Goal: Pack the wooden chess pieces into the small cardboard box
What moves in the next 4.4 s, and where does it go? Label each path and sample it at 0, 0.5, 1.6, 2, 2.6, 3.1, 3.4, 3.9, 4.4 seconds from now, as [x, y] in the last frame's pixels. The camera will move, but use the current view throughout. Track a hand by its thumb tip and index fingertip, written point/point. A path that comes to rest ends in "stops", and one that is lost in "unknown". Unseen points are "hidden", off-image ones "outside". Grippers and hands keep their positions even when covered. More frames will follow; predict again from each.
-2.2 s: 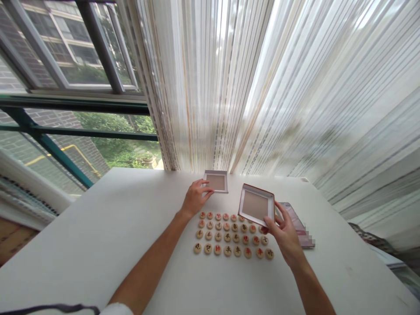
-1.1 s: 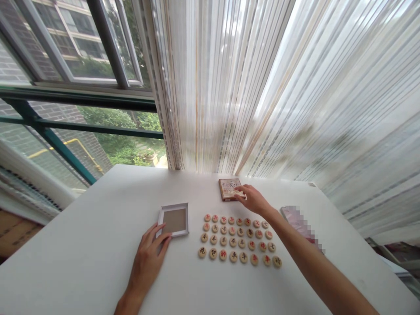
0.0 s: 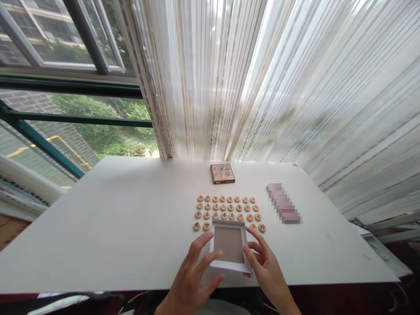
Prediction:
white cardboard box tray: [229, 245] [223, 263] stops
left hand: [216, 271]/[221, 253] [210, 296]/[211, 244] [203, 291]/[204, 268] [203, 263]/[206, 253] [204, 270]/[198, 273] [204, 273]/[198, 286] [205, 270]/[197, 285] [205, 246]/[206, 241] [206, 242]/[208, 237]
right hand: [245, 244]/[245, 227] [240, 266]/[238, 247] [242, 291]/[237, 258] [244, 295]/[235, 256] [243, 264]/[243, 264] [237, 258]/[242, 271] [239, 256]/[244, 269] [266, 230]/[264, 228] [239, 244]/[238, 237]

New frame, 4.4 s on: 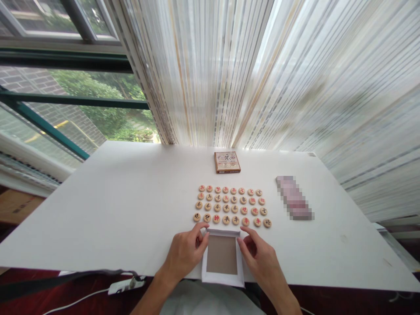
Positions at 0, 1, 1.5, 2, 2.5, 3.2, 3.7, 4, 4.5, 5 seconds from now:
left hand: [206, 234]/[209, 229] [194, 204]/[196, 202] [202, 229]/[205, 226] [207, 247]/[210, 246] [206, 246]/[209, 246] [207, 247]/[206, 251] stops
right hand: [241, 239]/[240, 231] [270, 228]/[269, 221] [265, 193]/[262, 191] [258, 194]/[258, 191] [256, 189]/[256, 189] [204, 206]/[199, 209] [228, 184]/[226, 186] [233, 175]/[231, 177] [208, 186]/[203, 185] [201, 188]/[200, 182]

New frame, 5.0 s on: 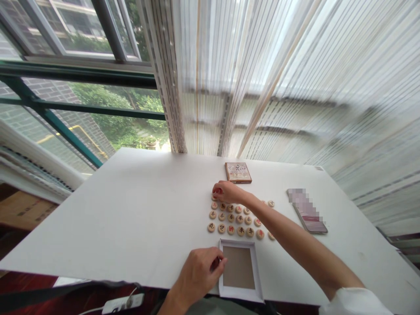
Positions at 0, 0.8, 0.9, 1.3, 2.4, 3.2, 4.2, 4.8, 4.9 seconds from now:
round wooden chess piece, black character: [272, 235] [272, 235] [272, 235] [272, 235] [272, 235] [272, 235] [272, 235] [284, 237] [284, 237]
right hand: [214, 197]/[212, 191] [213, 196]/[214, 195] [214, 199]/[215, 194] [215, 202]/[215, 193] [244, 206]/[232, 202] [251, 207]/[237, 201] [241, 241]/[230, 236] [284, 240]/[282, 234] [283, 240]/[280, 234]

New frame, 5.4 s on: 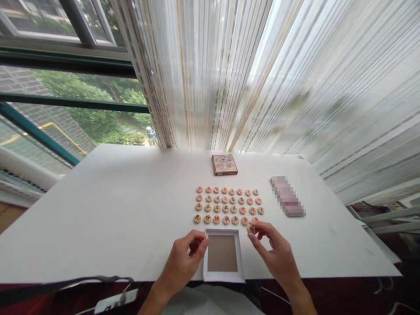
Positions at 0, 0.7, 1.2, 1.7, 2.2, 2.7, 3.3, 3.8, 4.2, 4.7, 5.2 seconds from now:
white cardboard box tray: [222, 255] [222, 255] [222, 255] [222, 255] [222, 255] [222, 259] [228, 261] stops
round wooden chess piece, black character: [251, 229] [221, 243] [233, 237] [217, 237] [211, 240] [212, 240] stops
left hand: [208, 240]/[207, 244] [221, 243]/[222, 239] [204, 240]/[207, 232] [206, 244]/[208, 230] [207, 246]/[210, 233] [207, 243]/[211, 231] [211, 244]/[218, 233] [213, 246]/[220, 234] stops
right hand: [253, 235]/[253, 224] [225, 249]/[221, 244] [234, 240]/[229, 235] [218, 237]/[214, 234] [212, 237]/[212, 243] [223, 238]/[221, 242] [242, 245]/[241, 235] [244, 247]/[242, 237] [243, 248]/[241, 236] [243, 244]/[241, 235] [244, 243]/[241, 234]

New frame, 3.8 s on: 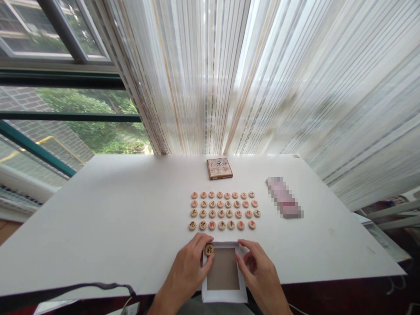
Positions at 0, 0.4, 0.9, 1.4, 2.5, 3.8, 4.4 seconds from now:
round wooden chess piece, black character: [257, 214] [257, 214] [257, 214] [257, 214] [257, 214] [263, 220] [229, 248]
left hand: [208, 254]/[215, 241] [209, 254]/[216, 242] [210, 255]/[217, 242] [207, 254]/[216, 243] [210, 252]/[217, 241] [211, 249]/[216, 245] [228, 246]/[227, 242]
right hand: [240, 253]/[238, 242] [239, 254]/[237, 242] [239, 250]/[237, 240] [239, 249]/[237, 240] [254, 238]/[250, 232] [261, 224]/[261, 217] [232, 256]/[227, 244]

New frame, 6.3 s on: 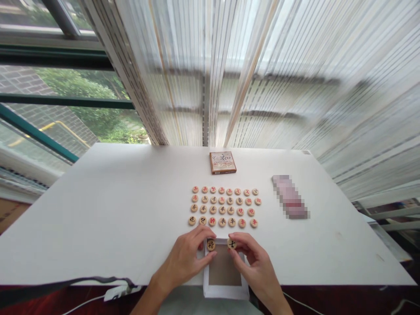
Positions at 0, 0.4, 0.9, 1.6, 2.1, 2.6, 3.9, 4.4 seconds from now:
round wooden chess piece, black character: [232, 243] [227, 245] [226, 247] [226, 250] [240, 247] [241, 243] [224, 249] [221, 247]
left hand: [211, 252]/[216, 241] [220, 252]/[223, 242] [223, 251]/[227, 242] [225, 256]/[228, 245] [211, 249]/[214, 239] [211, 254]/[216, 245] [210, 249]/[215, 244] [210, 250]/[215, 245]
right hand: [232, 249]/[230, 238] [234, 249]/[228, 241] [230, 249]/[226, 243] [233, 250]/[229, 247] [239, 249]/[236, 242] [238, 250]/[237, 237] [224, 252]/[217, 246] [225, 248]/[216, 243]

